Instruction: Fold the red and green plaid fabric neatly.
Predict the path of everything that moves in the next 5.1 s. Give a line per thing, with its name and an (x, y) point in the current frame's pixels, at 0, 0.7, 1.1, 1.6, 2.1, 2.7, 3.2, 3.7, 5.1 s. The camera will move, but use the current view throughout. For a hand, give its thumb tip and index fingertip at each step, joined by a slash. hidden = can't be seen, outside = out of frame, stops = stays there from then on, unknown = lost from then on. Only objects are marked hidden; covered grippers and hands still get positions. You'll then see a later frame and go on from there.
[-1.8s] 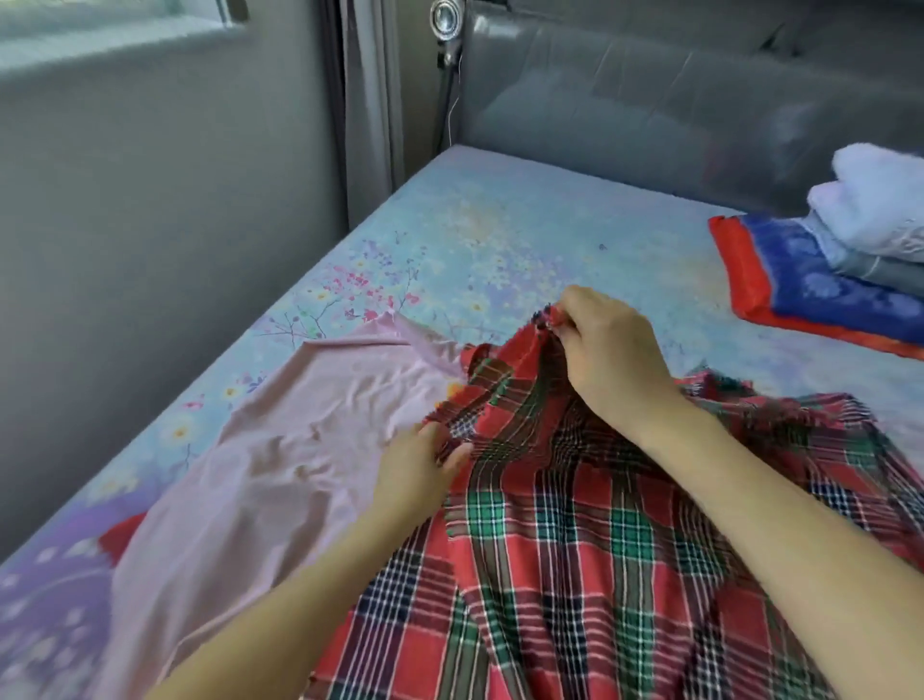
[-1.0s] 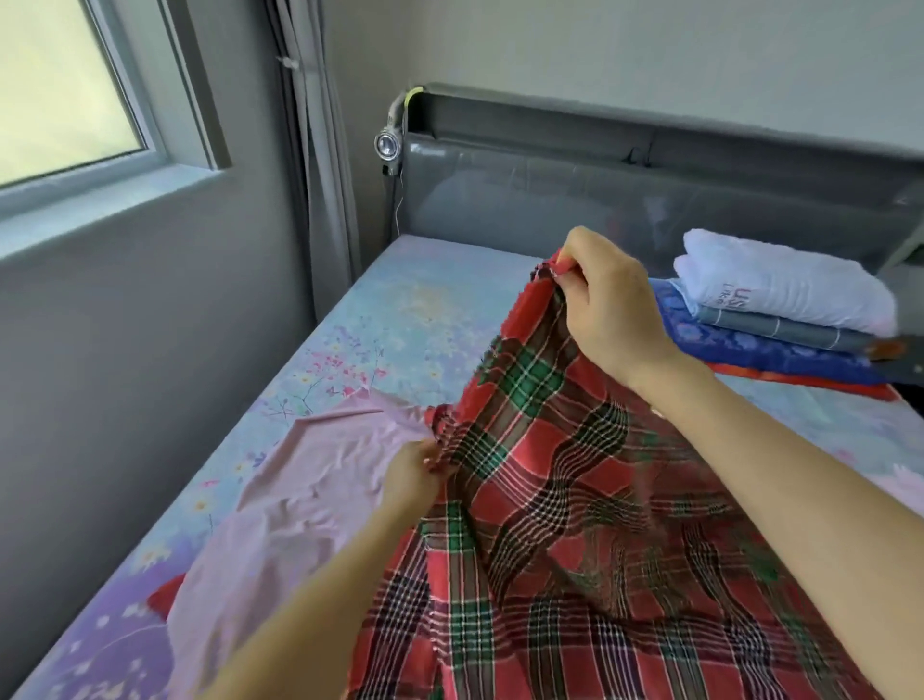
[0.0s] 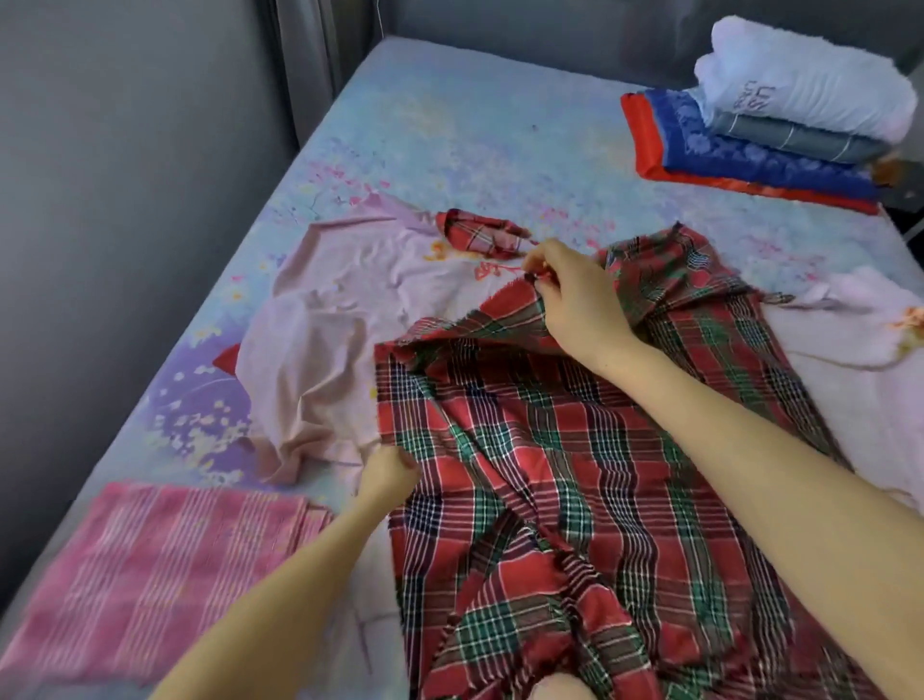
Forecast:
red and green plaid fabric: (592, 476) (628, 556) (654, 590) (706, 657) outside outside outside outside outside
left hand: (410, 469)/(404, 478) (559, 663)/(531, 588) (553, 628)/(548, 622) (546, 638)/(537, 623) outside (802, 692)/(775, 679) (889, 660)/(846, 673) outside/(902, 699) (899, 573)/(898, 555)
right hand: (540, 280)/(525, 271) (583, 459)/(573, 446) (614, 508)/(606, 498) (596, 564)/(597, 561) (647, 648)/(653, 616) (780, 667)/(789, 631) (923, 661)/(914, 614) outside outside

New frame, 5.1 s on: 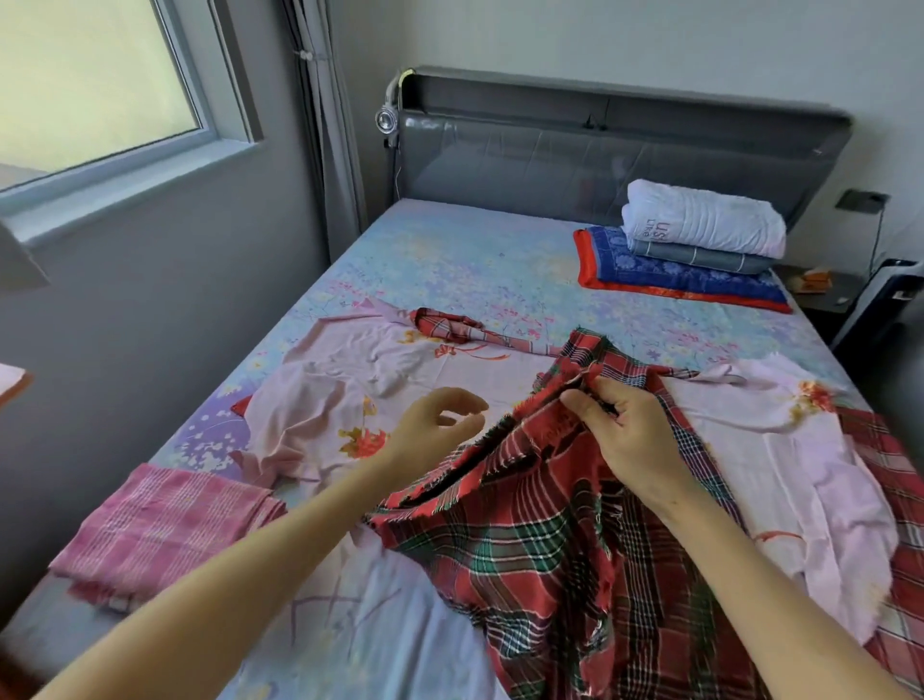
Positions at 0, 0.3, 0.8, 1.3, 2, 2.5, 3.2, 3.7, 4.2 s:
red and green plaid fabric: (577, 527) (579, 519) (654, 420) (738, 583) (728, 602) (598, 520) (582, 505) (578, 506) (576, 513)
left hand: (487, 418)/(491, 413) (478, 449)/(483, 429) (461, 385)/(467, 390) (585, 418)/(610, 421) (638, 483)/(634, 486) (460, 434)/(463, 441) (471, 505)/(470, 513) (474, 519)/(472, 518) (439, 568)/(437, 568)
right hand: (560, 393)/(553, 396) (573, 377)/(565, 392) (904, 92)/(865, 142) (765, 423)/(775, 370) (655, 494)/(646, 493) (561, 416)/(559, 398) (553, 417)/(565, 418) (534, 435)/(543, 432) (521, 442)/(529, 435)

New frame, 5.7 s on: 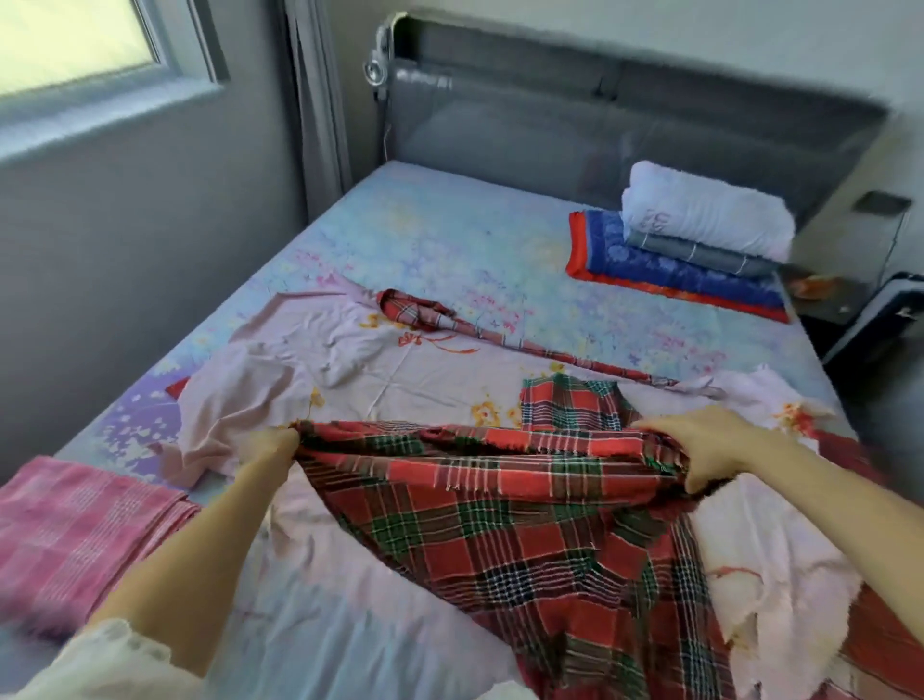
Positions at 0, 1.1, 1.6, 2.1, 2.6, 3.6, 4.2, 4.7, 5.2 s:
red and green plaid fabric: (556, 520) (701, 606) (638, 663) (632, 698) outside (831, 71) (655, 13) outside (643, 125)
left hand: (293, 438)/(296, 437) (337, 436)/(355, 448) (370, 605)/(355, 608) (272, 537)/(293, 535) (281, 519)/(283, 534) unknown
right hand: (676, 486)/(626, 420) outside (906, 589)/(878, 550) (891, 686)/(845, 611) outside unknown

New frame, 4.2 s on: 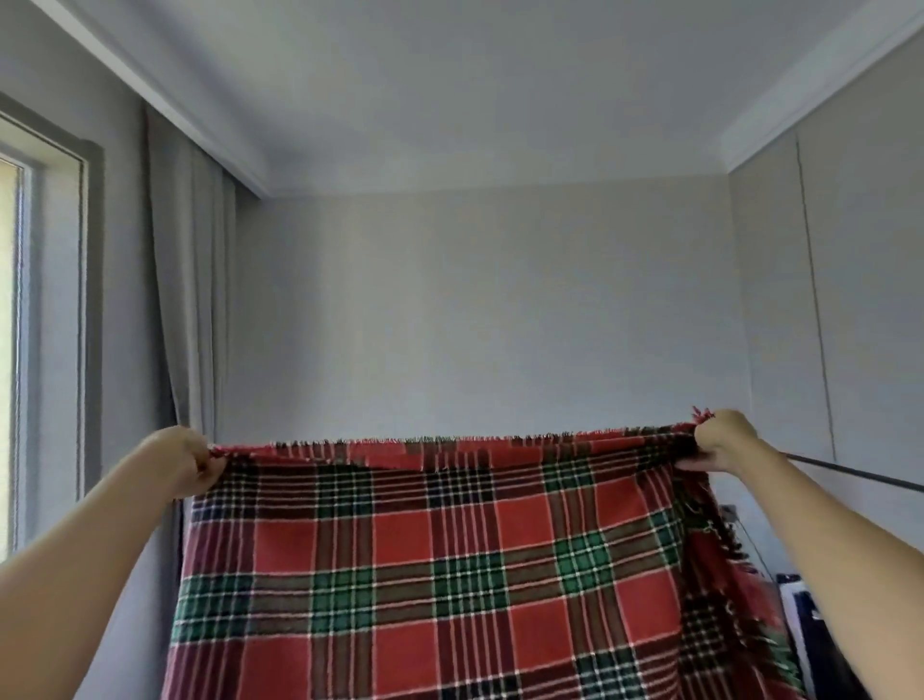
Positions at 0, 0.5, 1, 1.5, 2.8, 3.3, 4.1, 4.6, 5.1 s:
red and green plaid fabric: (448, 577) (429, 427) outside hidden outside outside outside outside outside
left hand: (204, 462)/(209, 454) (151, 243)/(137, 209) outside unknown
right hand: (686, 453)/(688, 443) (664, 274)/(678, 247) (865, 627)/(839, 583) unknown

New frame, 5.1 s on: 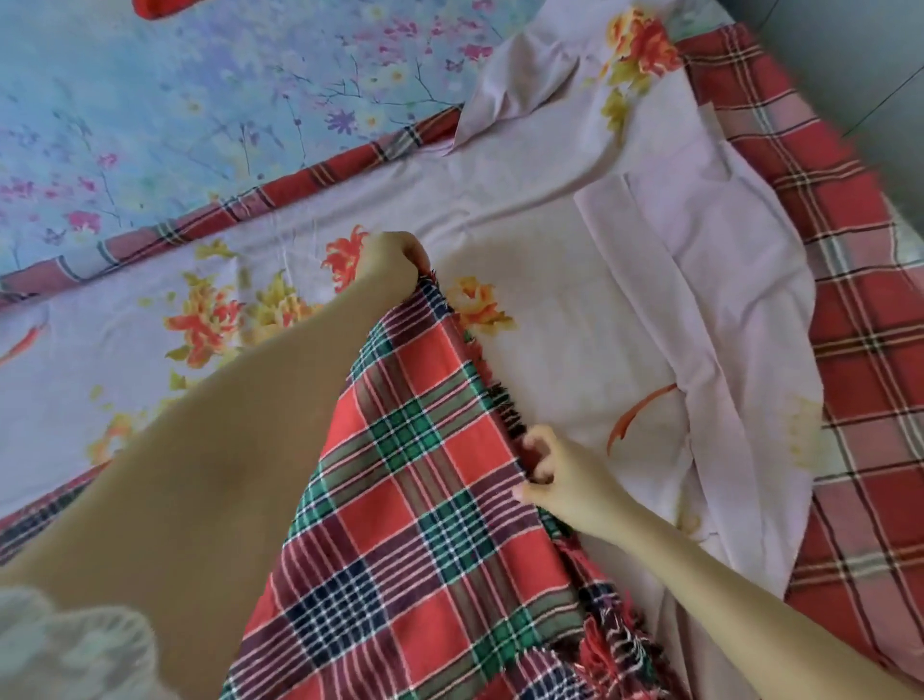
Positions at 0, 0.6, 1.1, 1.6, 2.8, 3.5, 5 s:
red and green plaid fabric: (404, 534) (377, 617) outside outside (319, 599) (206, 681) outside
left hand: (396, 275)/(431, 272) (380, 346)/(374, 333) outside outside outside outside outside
right hand: (506, 487)/(517, 450) (516, 547)/(539, 525) outside outside (453, 384)/(455, 365) (446, 399)/(435, 364) outside

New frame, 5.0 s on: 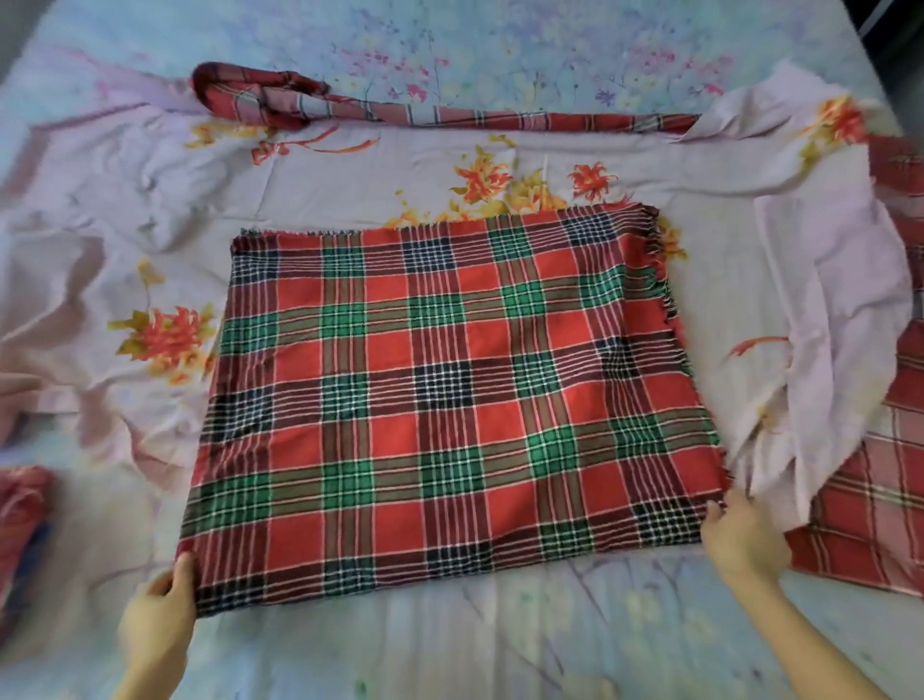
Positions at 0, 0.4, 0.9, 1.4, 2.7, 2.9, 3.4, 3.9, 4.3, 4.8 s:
red and green plaid fabric: (448, 404) (462, 423) (440, 433) (425, 435) (310, 449) (311, 442) (307, 474) outside (369, 568) (391, 521)
left hand: (181, 558)/(188, 587) (186, 572)/(158, 578) (474, 457)/(463, 419) (322, 517)/(334, 513) (214, 536)/(211, 534) (222, 585)/(208, 584) (153, 611)/(194, 613) outside (208, 505)/(207, 518) (254, 463)/(236, 472)
right hand: (719, 513)/(730, 516) (716, 546)/(724, 550) (670, 496)/(678, 473) (683, 529)/(699, 533) (401, 528)/(429, 507) (402, 534)/(451, 506) (435, 546)/(445, 544) outside (454, 472)/(465, 466) (463, 416)/(492, 419)

